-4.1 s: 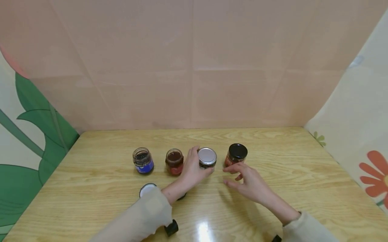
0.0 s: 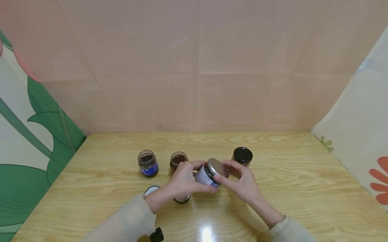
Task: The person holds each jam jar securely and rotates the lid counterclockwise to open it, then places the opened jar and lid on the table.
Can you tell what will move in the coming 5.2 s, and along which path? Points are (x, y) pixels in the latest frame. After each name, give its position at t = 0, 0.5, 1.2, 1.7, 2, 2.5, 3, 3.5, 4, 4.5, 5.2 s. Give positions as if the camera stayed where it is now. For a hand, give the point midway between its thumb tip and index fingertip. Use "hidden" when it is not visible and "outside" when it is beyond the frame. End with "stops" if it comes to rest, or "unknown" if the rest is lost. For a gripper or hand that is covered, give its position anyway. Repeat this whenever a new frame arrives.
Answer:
jam jar with white and blue label: (210, 175) (210, 182) (212, 179) (213, 184) (214, 188) (213, 183) (213, 183) (213, 186) (213, 187) (211, 188) (209, 178)
silver jar lid: (218, 168) (217, 170) (220, 169) (221, 173) (221, 176) (219, 171) (220, 172) (221, 175) (221, 176) (227, 170) (229, 169)
left hand: (221, 176) (218, 178) (224, 178) (222, 181) (221, 184) (222, 180) (223, 181) (221, 182) (222, 185) (220, 187) (218, 178)
right hand: (225, 170) (224, 171) (223, 169) (222, 172) (221, 175) (223, 170) (223, 173) (223, 175) (224, 176) (230, 168) (236, 170)

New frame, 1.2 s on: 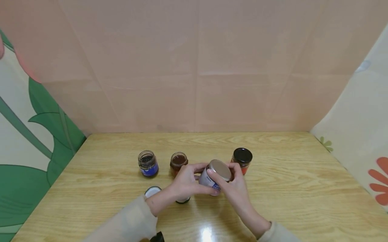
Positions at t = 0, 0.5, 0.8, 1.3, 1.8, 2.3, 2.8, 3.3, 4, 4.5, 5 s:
jam jar with white and blue label: (212, 179) (213, 184) (214, 189) (213, 183) (213, 183) (213, 186) (213, 187) (211, 188) (209, 178) (208, 173) (209, 170)
silver jar lid: (220, 169) (221, 173) (220, 176) (219, 171) (220, 173) (221, 175) (221, 176) (226, 170) (229, 169) (231, 172) (229, 181)
left hand: (224, 178) (222, 181) (221, 184) (222, 180) (223, 181) (221, 182) (222, 185) (220, 187) (218, 178) (217, 172) (217, 169)
right hand: (223, 169) (222, 172) (221, 175) (223, 170) (223, 173) (223, 175) (224, 176) (230, 168) (236, 170) (236, 174) (234, 181)

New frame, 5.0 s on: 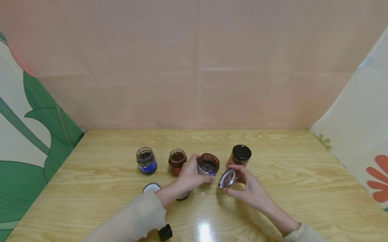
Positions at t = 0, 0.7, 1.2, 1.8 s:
silver jar lid: (227, 179) (219, 186) (218, 188) (213, 190)
right hand: (233, 179) (226, 187) (225, 189) (223, 194)

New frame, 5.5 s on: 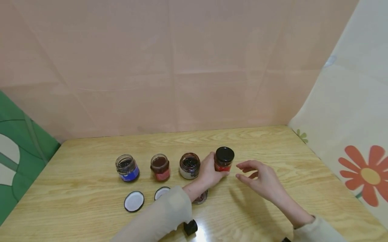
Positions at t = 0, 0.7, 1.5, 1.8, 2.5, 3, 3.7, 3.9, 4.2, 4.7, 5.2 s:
jam jar with bright red label: (223, 163) (226, 167) (221, 170) stops
black jar lid: (225, 154) (234, 158) (234, 161) stops
left hand: (232, 164) (236, 169) (233, 170) (232, 171) (232, 172) (231, 171) (233, 174) (233, 174) stops
right hand: (244, 171) (252, 156) (242, 161) (241, 162) (239, 160) (239, 158) (237, 160) (235, 158) (236, 159) (239, 161) (236, 159)

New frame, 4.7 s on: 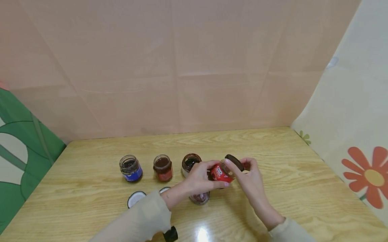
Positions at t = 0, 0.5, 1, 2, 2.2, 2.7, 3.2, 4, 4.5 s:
jam jar with bright red label: (222, 172) (221, 172) (221, 172) (222, 171) (223, 171) (224, 167) (224, 163) stops
black jar lid: (235, 163) (233, 162) (233, 162) (234, 160) (237, 158) (242, 160) (246, 166) (236, 182) (231, 186)
left hand: (234, 174) (232, 173) (232, 173) (232, 175) (232, 174) (234, 170) (233, 165) stops
right hand: (241, 162) (238, 160) (239, 159) (239, 158) (243, 156) (250, 160) (253, 165) (242, 182) (239, 188)

